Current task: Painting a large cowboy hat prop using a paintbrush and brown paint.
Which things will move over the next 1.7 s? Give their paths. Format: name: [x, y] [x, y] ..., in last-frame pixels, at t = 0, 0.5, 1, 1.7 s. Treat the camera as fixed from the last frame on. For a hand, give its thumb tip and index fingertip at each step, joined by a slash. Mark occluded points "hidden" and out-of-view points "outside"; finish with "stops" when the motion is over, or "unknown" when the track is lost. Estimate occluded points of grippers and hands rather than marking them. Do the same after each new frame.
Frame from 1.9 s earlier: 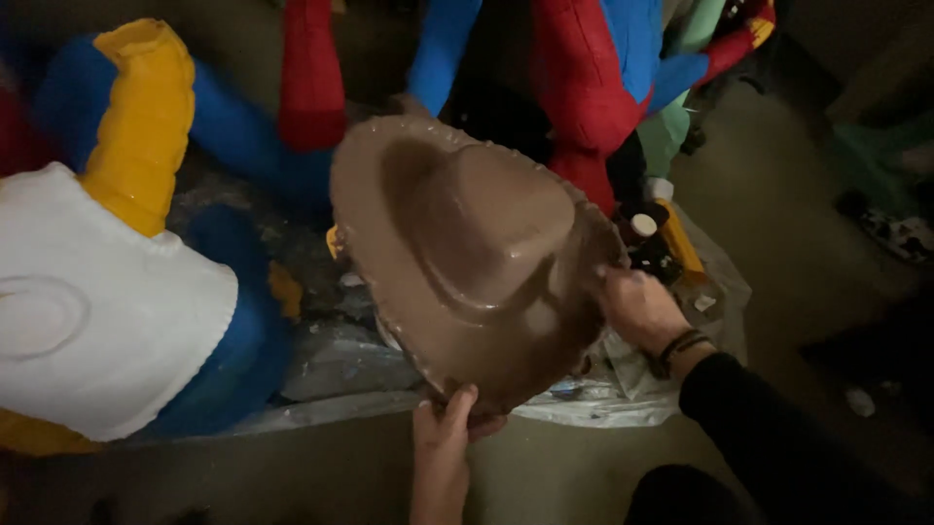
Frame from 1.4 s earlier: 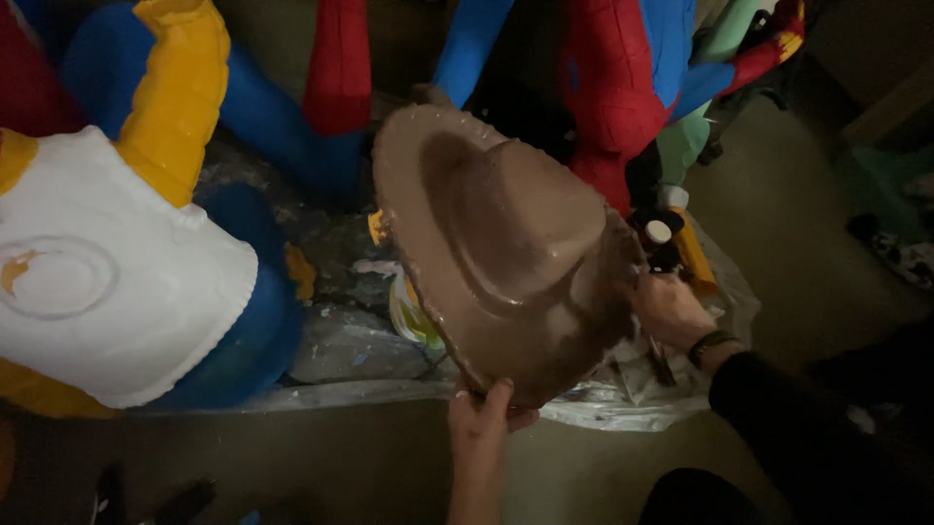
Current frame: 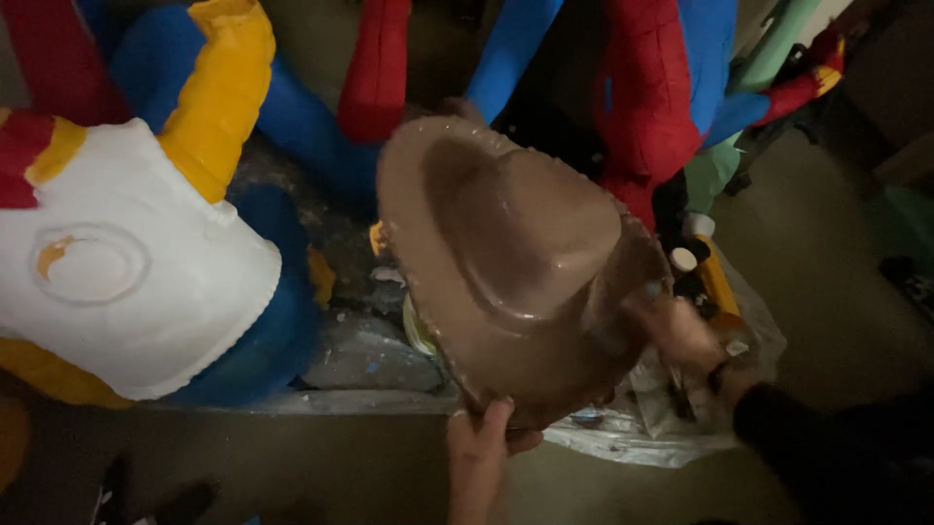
paintbrush with grey-blue handle: [625, 314] [631, 298] [661, 384] [639, 394]
left hand: [504, 396]/[504, 387] [502, 383]/[494, 385] [504, 392]/[509, 390] [513, 437]/[501, 408]
right hand: [645, 319]/[627, 303] [642, 294]/[630, 291] [688, 384]/[683, 370] [649, 385]/[642, 395]

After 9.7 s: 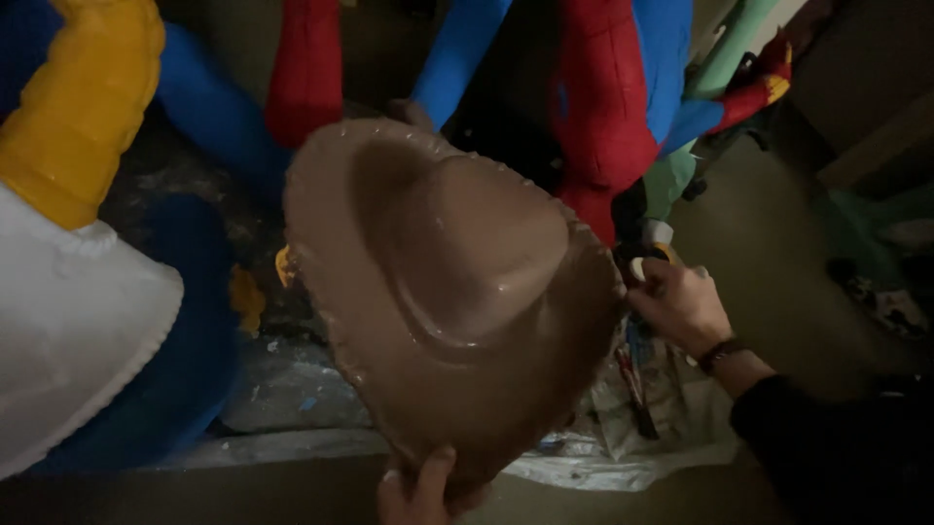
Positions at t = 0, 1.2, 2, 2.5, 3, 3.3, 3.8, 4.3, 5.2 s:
large brown cowboy hat prop: [452, 289] [448, 293] [456, 287] [451, 287] [473, 288] [482, 291] [480, 303] [506, 307] [502, 308]
paintbrush with grey-blue handle: [639, 262] [589, 270] [607, 265] [589, 256] [674, 322] [652, 354] [617, 403] hidden hidden
left hand: [441, 430]/[418, 427] [452, 443]/[437, 417] [456, 438]/[445, 421] [456, 443]/[443, 420] [472, 442]/[448, 422] [476, 449]/[447, 420] [464, 459]/[455, 445] [531, 476]/[491, 449] unknown
right hand: [624, 292]/[640, 281] [585, 301]/[589, 283] [598, 288]/[609, 266] [584, 275]/[585, 251] [679, 313]/[693, 302] [741, 411]/[741, 402] [645, 378]/[628, 367] [648, 373]/[647, 354] [638, 378]/[641, 357]

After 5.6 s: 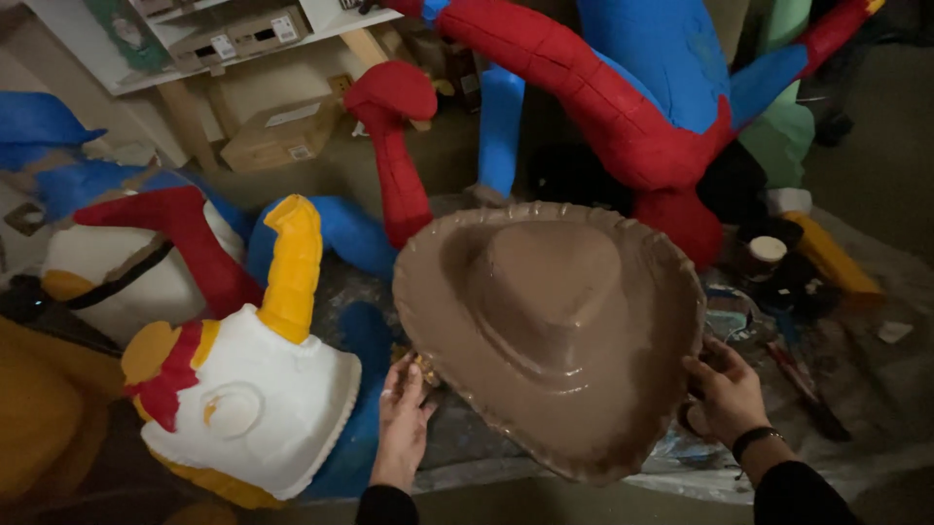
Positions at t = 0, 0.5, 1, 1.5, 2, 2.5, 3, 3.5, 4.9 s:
large brown cowboy hat prop: [549, 330] [536, 337] [525, 333] [499, 337] [488, 327] [492, 333] [487, 319] [476, 313] [471, 326]
paintbrush with grey-blue handle: hidden hidden hidden [712, 339] [736, 404] [743, 413] [771, 395] [740, 425] [693, 421]
left hand: [410, 364]/[417, 350] [431, 402]/[414, 374] [442, 416]/[414, 390] [421, 423]/[393, 394] [417, 438]/[391, 414] [400, 434]/[393, 397] [422, 416]/[389, 394] [415, 416]/[385, 399] [410, 417]/[380, 397]
right hand: [687, 358]/[693, 338] [687, 358]/[697, 335] [688, 349]/[695, 327] [717, 337]/[720, 323] [744, 401]/[749, 398] [736, 407]/[741, 413] [775, 370]/[775, 390] [737, 407]/[729, 416] [727, 426]/[724, 428]

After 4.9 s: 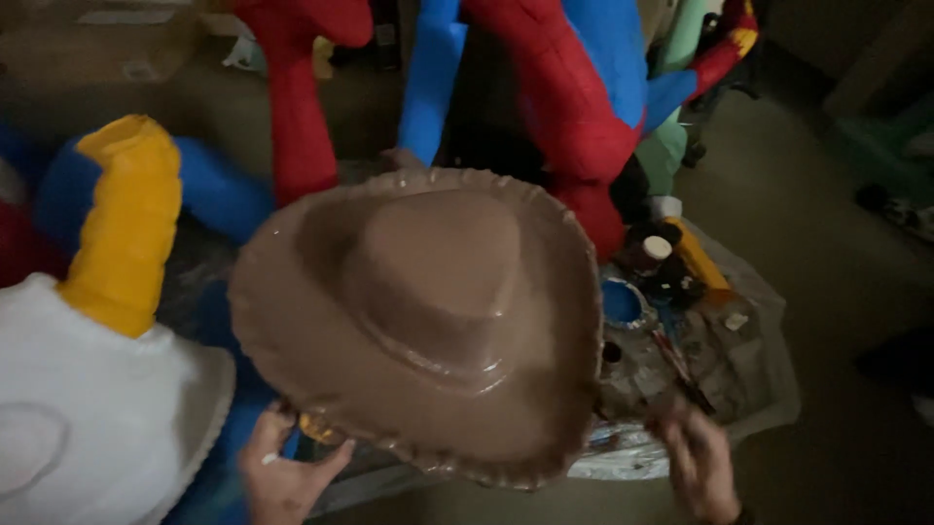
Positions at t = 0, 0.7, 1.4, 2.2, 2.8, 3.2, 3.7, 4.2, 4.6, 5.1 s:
large brown cowboy hat prop: [426, 321] [430, 330] [443, 332] [431, 337] [425, 336] [424, 330] [415, 333] [412, 340] [417, 339] [409, 335]
paintbrush with grey-blue handle: [642, 417] [611, 380] [598, 298] [612, 272] [559, 274] [509, 321] [542, 252] [496, 192] [377, 229] [344, 243]
left hand: [345, 437]/[304, 414] [344, 447]/[301, 417] [349, 450]/[318, 416] [344, 448]/[310, 425] [337, 449]/[305, 411] [341, 446]/[291, 444] [342, 457]/[305, 422] [340, 456]/[302, 411] [350, 462]/[302, 410] [340, 474]/[299, 432]
right hand: [675, 421]/[671, 423] [621, 371]/[621, 374] [607, 302]/[594, 296] [629, 269]/[613, 247] [574, 255]/[556, 245] [537, 295]/[532, 297] [559, 211]/[554, 227] [493, 169]/[500, 171] [370, 203]/[374, 206] [364, 410]/[346, 403]

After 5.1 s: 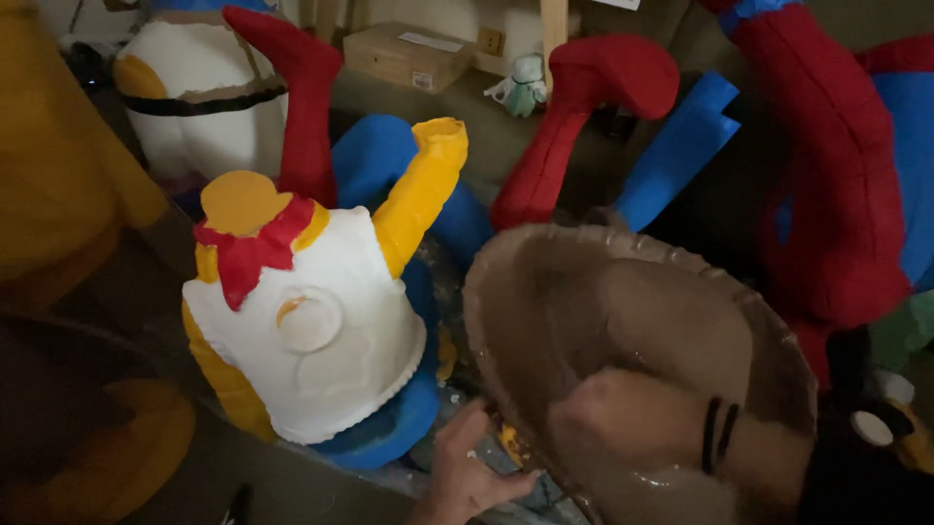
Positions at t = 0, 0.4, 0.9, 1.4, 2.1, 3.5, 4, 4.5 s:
paintbrush with grey-blue handle: [603, 271] [573, 270] [539, 269] [581, 341] [656, 469] [720, 486] outside [855, 446]
left hand: [534, 466]/[509, 411] [531, 467]/[505, 412] [533, 466]/[509, 414] [538, 459]/[509, 416] [546, 459]/[508, 430] [541, 451]/[505, 419] [539, 455]/[505, 414] [517, 451]/[499, 409]
right hand: [577, 422]/[558, 408] [534, 243]/[531, 238] [554, 271]/[560, 269] unknown

